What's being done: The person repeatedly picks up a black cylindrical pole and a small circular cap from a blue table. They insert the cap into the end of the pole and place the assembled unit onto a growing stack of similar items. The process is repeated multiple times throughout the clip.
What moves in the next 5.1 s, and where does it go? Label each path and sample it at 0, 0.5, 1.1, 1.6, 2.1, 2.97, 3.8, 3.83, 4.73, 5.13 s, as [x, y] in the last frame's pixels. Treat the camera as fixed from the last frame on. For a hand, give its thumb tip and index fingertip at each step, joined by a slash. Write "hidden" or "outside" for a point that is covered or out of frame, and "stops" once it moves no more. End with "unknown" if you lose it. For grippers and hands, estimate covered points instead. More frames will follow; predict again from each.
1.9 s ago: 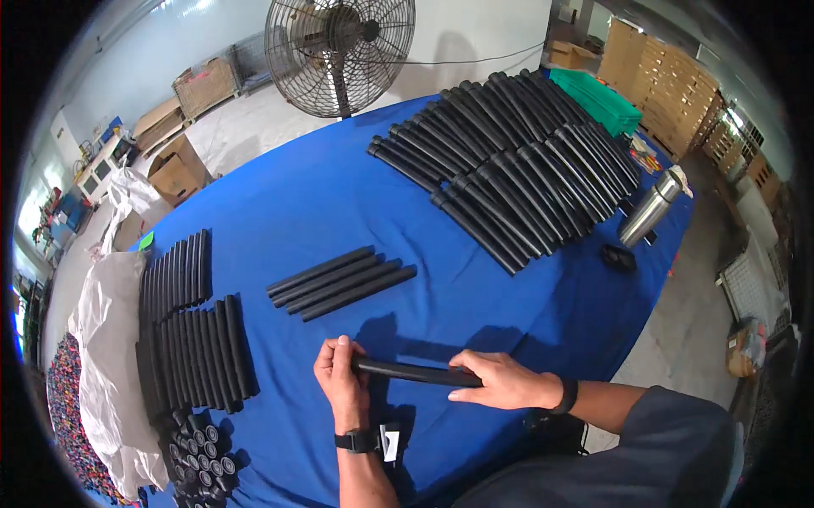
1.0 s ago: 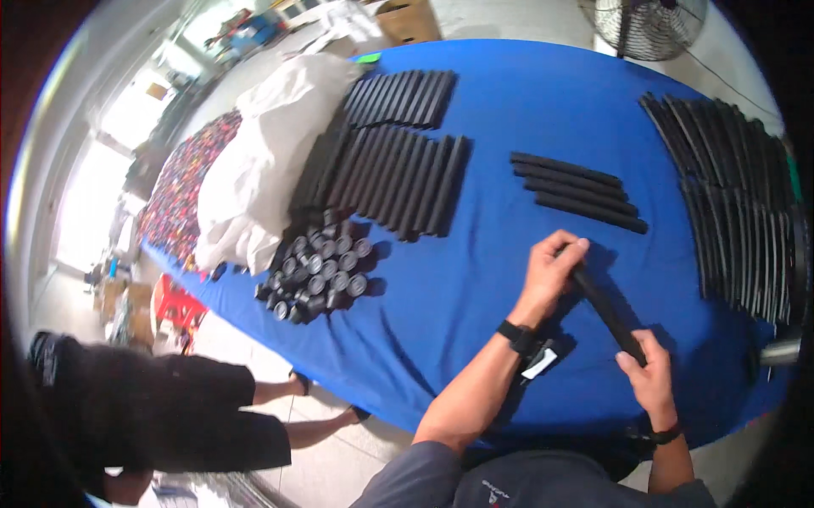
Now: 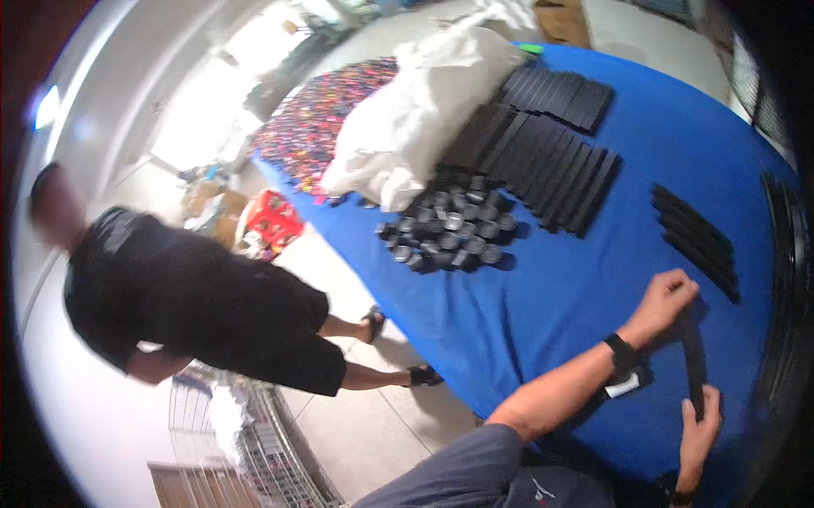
black pole with end cap: [693, 358] [692, 343] [695, 336] [695, 335] [698, 333] [693, 342] [701, 347] stops
left hand: [696, 287]/[689, 299] [695, 280]/[687, 292] [697, 277]/[689, 285] [696, 278]/[687, 285] [694, 274]/[686, 282] [699, 281]/[690, 291] [701, 287]/[692, 296] [703, 288]/[693, 298] [699, 285]/[691, 297] [698, 291]/[688, 302]
right hand: [688, 407]/[699, 391] [694, 388]/[704, 373] [697, 379]/[704, 364] [696, 380]/[703, 365] [697, 377]/[704, 363] [695, 388]/[696, 379] [701, 391]/[703, 378] [704, 393]/[701, 383] [696, 394]/[710, 369] [702, 392]/[713, 372]

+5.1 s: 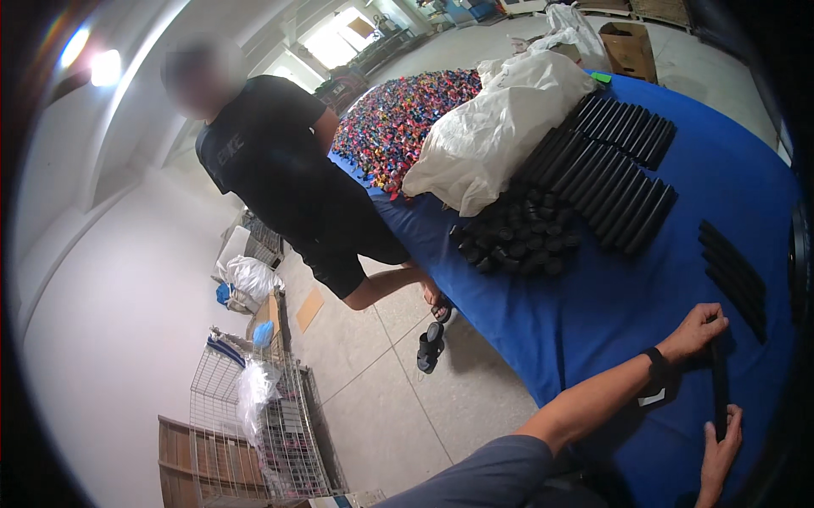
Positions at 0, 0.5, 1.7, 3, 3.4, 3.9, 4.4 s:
black cylindrical pole: [739, 302] [739, 302] [739, 302] [739, 302] [739, 302] [717, 333] [699, 361]
left hand: [726, 321]/[718, 332] [717, 314]/[712, 327] [713, 320]/[710, 328] [718, 327]/[715, 336] [725, 328]/[722, 338] [693, 351]/[686, 351] [556, 287]/[560, 262]
right hand: [719, 423]/[732, 404] [702, 422]/[700, 422] unknown

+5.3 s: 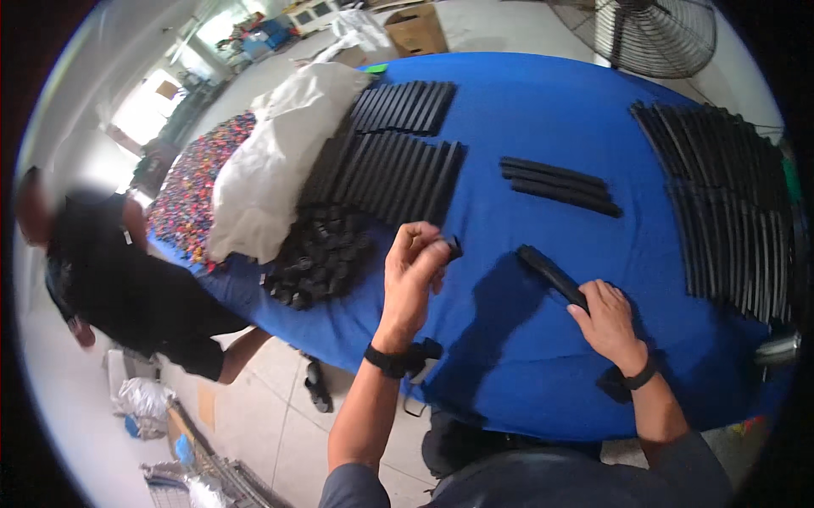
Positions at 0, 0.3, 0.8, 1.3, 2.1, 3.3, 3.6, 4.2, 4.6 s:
black cylindrical pole: [560, 282] [603, 269] [599, 310] [599, 304] [599, 281] [618, 295] [617, 304] [581, 309] [548, 298]
small black round cap: [450, 249] [544, 252] [552, 289] [553, 286] [555, 292] [547, 256] [551, 263] [519, 244] [510, 239]
left hand: [441, 245]/[439, 234] [543, 225]/[556, 227] [569, 311]/[595, 283] [571, 302]/[600, 276] [578, 291]/[598, 268] [537, 233]/[549, 230] [533, 229]/[562, 249] [499, 216]/[525, 226] [481, 214]/[518, 227]
right hand: [576, 309]/[585, 293] [616, 302]/[622, 286] [603, 342]/[615, 318] [608, 335]/[610, 313] [624, 288]/[610, 295] [617, 327]/[624, 315] [622, 331]/[628, 318] [592, 325]/[581, 327] [564, 320]/[553, 326]

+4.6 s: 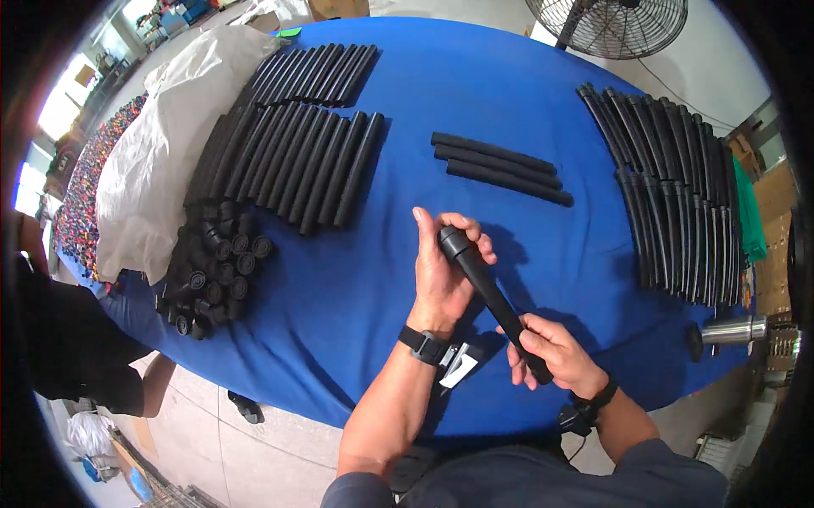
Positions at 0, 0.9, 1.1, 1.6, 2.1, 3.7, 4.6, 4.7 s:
black cylindrical pole: [497, 305] [491, 298] [505, 310] [497, 316] [488, 304] [463, 306] [498, 300] [495, 300]
small black round cap: [453, 240] [456, 242] [460, 248] [452, 250] [444, 251] [406, 252] [442, 238] [438, 239]
left hand: [415, 209]/[463, 224] [436, 210]/[467, 228] [396, 209]/[458, 206] [411, 212]/[450, 231] [404, 212]/[447, 226] [385, 204]/[413, 224] [414, 198]/[446, 212] [414, 199]/[446, 212]
right hand: [521, 331]/[506, 336] [511, 333]/[505, 310] [527, 330]/[505, 326] [511, 342]/[501, 325] [512, 339]/[511, 313] [484, 348]/[488, 351] [525, 337]/[522, 330] [524, 335]/[522, 329]

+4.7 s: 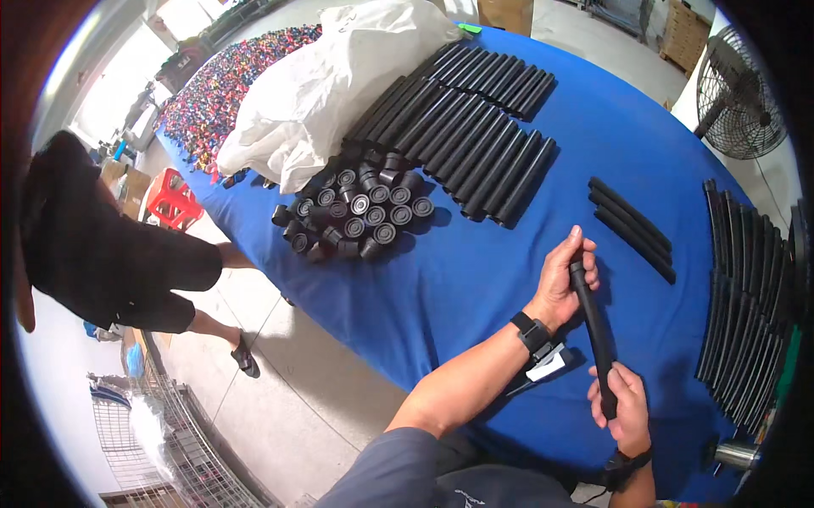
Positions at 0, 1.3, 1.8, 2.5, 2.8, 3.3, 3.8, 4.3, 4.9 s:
black cylindrical pole: [598, 337] [621, 349] [622, 347] [618, 347] [617, 347] [615, 340] [620, 341] stops
small black round cap: [576, 267] [607, 287] hidden hidden hidden hidden hidden hidden hidden
left hand: [570, 225]/[590, 248] [631, 294]/[615, 305] [627, 279]/[613, 297] [625, 282]/[609, 299] [621, 279]/[607, 296] stops
right hand: [604, 377]/[603, 372] [619, 397]/[625, 384] [623, 393]/[629, 382] [619, 392]/[626, 377] [623, 382]/[622, 377] [615, 386]/[623, 378] [622, 376]/[632, 365] [618, 388]/[620, 380] [619, 384]/[625, 370]

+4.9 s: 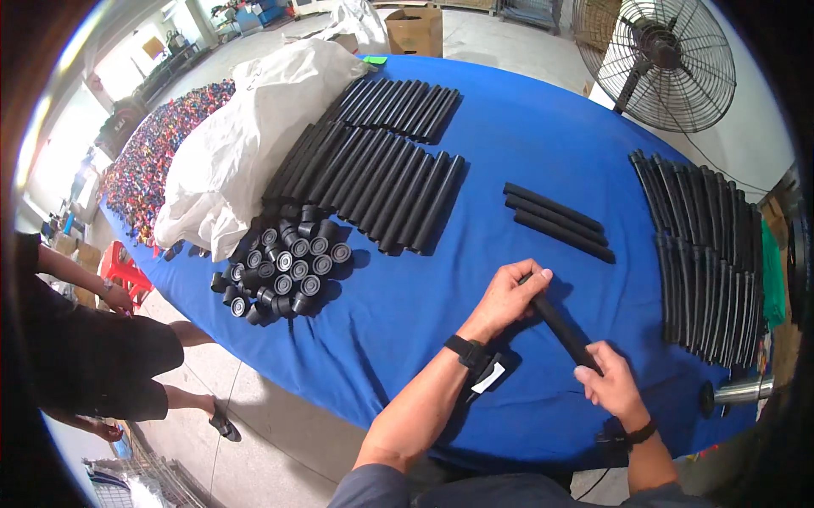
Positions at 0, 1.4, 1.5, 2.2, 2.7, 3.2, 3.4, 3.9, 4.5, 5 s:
black cylindrical pole: [566, 335] [736, 210] [736, 213] [730, 215] [735, 219] hidden hidden hidden hidden hidden
black cylindrical pole: [566, 235] [566, 235] [566, 235] [566, 235] [566, 235] [566, 235] [566, 235] [566, 235] [552, 290] [549, 315]
left hand: [548, 269]/[540, 292] [532, 271]/[535, 269] [532, 273]/[534, 271] [536, 283]/[534, 278] [543, 283]/[540, 280] [548, 282]/[547, 291] [543, 277]/[541, 291] [542, 276]/[542, 288] [501, 306]/[495, 304] [346, 264]/[355, 246]
right hand: [577, 372]/[581, 357] [732, 229]/[738, 231] [732, 225]/[738, 229] [726, 225]/[733, 229] [732, 231]/[739, 233] [629, 279]/[622, 278] [590, 291]/[585, 292] [583, 270]/[587, 239] [571, 321]/[575, 302] [564, 343]/[573, 325]

